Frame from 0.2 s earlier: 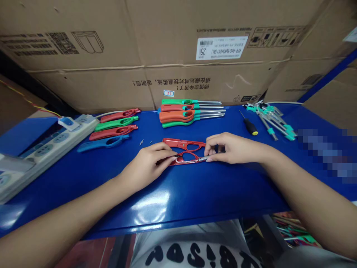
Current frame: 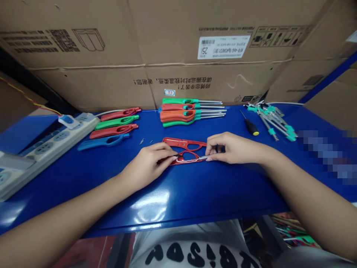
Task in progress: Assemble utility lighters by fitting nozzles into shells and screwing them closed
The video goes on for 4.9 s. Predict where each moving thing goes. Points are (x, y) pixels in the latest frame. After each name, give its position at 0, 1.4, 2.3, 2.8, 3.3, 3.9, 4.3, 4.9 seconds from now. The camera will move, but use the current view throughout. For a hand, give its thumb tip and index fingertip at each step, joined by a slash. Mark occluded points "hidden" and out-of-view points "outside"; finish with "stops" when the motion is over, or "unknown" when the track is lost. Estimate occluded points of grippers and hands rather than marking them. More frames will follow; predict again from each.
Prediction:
red lighter shell half: (182, 159) (182, 165) (181, 165) (181, 165) (182, 165) (181, 164) (178, 165) (177, 165)
metal nozzle tube with green collar and wires: (215, 156) (216, 156) (216, 164) (215, 162) (213, 161) (211, 160) (208, 162) (215, 158)
right hand: (207, 161)/(208, 159) (212, 159)/(213, 162) (212, 165)/(214, 168) (213, 162)/(215, 165) (209, 162)/(213, 164) (202, 162)/(208, 160) (194, 169)/(191, 164) (190, 169)/(190, 165)

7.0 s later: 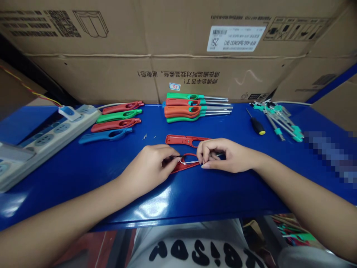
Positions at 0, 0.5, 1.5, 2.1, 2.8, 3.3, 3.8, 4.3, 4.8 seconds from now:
metal nozzle tube with green collar and wires: (218, 156) (217, 157) (219, 155) (218, 153) (223, 152) (224, 153) (225, 155) (221, 151) (219, 151)
left hand: (178, 158)/(182, 162) (180, 160)/(183, 163) (178, 165)/(180, 165) (183, 171)/(181, 167) (182, 171)/(187, 155) (184, 171)/(189, 160) (181, 170)/(188, 162) (178, 173)/(193, 166) (178, 172)/(190, 166)
right hand: (202, 169)/(208, 166) (200, 171)/(205, 168) (199, 170)/(203, 167) (199, 166)/(196, 164) (198, 158)/(197, 160) (198, 158)/(197, 162) (213, 169)/(204, 170) (203, 166)/(200, 164) (200, 166)/(196, 163)

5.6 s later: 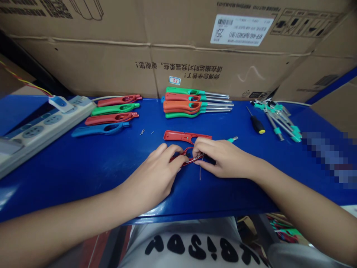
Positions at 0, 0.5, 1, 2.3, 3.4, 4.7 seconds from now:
metal nozzle tube with green collar and wires: (218, 148) (218, 149) (218, 149) (223, 148) (230, 157) (229, 156)
left hand: (177, 167)/(188, 163) (175, 168)/(190, 161) (171, 169)/(187, 160) (165, 171)/(185, 162) (171, 162)/(186, 157) (181, 163)/(189, 153)
right hand: (198, 163)/(196, 160) (198, 159)/(198, 159) (202, 161)/(197, 161) (206, 147)/(202, 147) (258, 113)/(251, 105) (224, 135)/(223, 128)

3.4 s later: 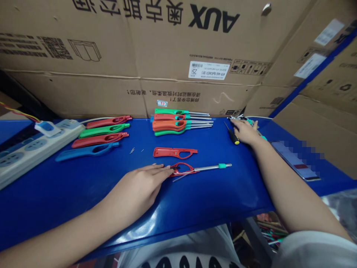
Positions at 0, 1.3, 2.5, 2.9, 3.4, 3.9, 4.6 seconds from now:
red lighter shell half: (175, 170) (174, 172) (169, 176) (167, 177) (170, 177) (174, 171) (174, 172)
metal nozzle tube with green collar and wires: (213, 167) (213, 167) (202, 168) (206, 165) (207, 163) stops
small green plastic trigger: hidden (208, 144) (178, 172) stops
left hand: (162, 177)/(175, 171) (170, 178)/(178, 168) (170, 180)/(175, 173) (170, 180)/(175, 175) (169, 181)/(181, 168) (167, 179)/(181, 167) (167, 180)/(178, 164)
right hand: (234, 127)/(228, 121) (207, 148)/(207, 142) (186, 172)/(185, 174) (185, 173)/(186, 177) (187, 170)/(184, 167) (240, 126)/(238, 121) (245, 127)/(249, 128)

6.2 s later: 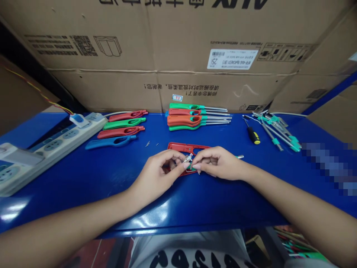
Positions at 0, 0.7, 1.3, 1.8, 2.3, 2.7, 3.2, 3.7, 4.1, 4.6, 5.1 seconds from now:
left hand: (190, 163)/(188, 162) (191, 167)/(188, 166) (191, 167)/(188, 166) (191, 168)/(188, 166) (191, 169)/(189, 167) (193, 171)/(191, 170) (192, 166)/(191, 165) (193, 167)/(191, 165) (194, 169)/(191, 168) (192, 167)/(189, 165) (192, 165)/(190, 163)
right hand: (193, 169)/(193, 169) (193, 166)/(195, 170) (195, 161)/(198, 165) (193, 160)/(198, 165) (192, 163)/(198, 166) (192, 166)/(198, 168) (194, 158)/(200, 164) (191, 164)/(198, 164) (191, 166)/(196, 166) (195, 160)/(199, 161) (193, 159)/(197, 161)

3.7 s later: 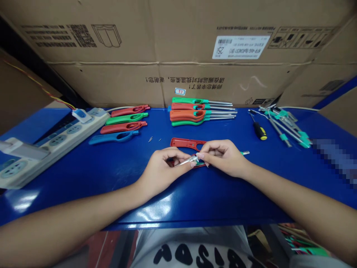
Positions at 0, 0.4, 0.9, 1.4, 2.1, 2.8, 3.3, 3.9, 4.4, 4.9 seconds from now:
clear gas tank with valve: (187, 161) (187, 162) (187, 159) (188, 159) (188, 161) (179, 164) stops
left hand: (196, 163)/(194, 161) (197, 165)/(194, 163) (196, 163)/(193, 160) (195, 161)/(194, 159) (196, 163)/(194, 162) (187, 166)/(185, 164) (187, 164)/(190, 163) (187, 165)/(188, 164) (188, 166)/(189, 165) (187, 165)/(186, 165)
right hand: (195, 160)/(201, 160) (194, 162)/(200, 162) (198, 156)/(202, 157) (197, 155)/(201, 157) (195, 160)/(200, 161) (199, 140)/(201, 142) (198, 142)/(201, 145) (198, 150)/(198, 150) (198, 166)/(192, 164) (200, 168)/(193, 163)

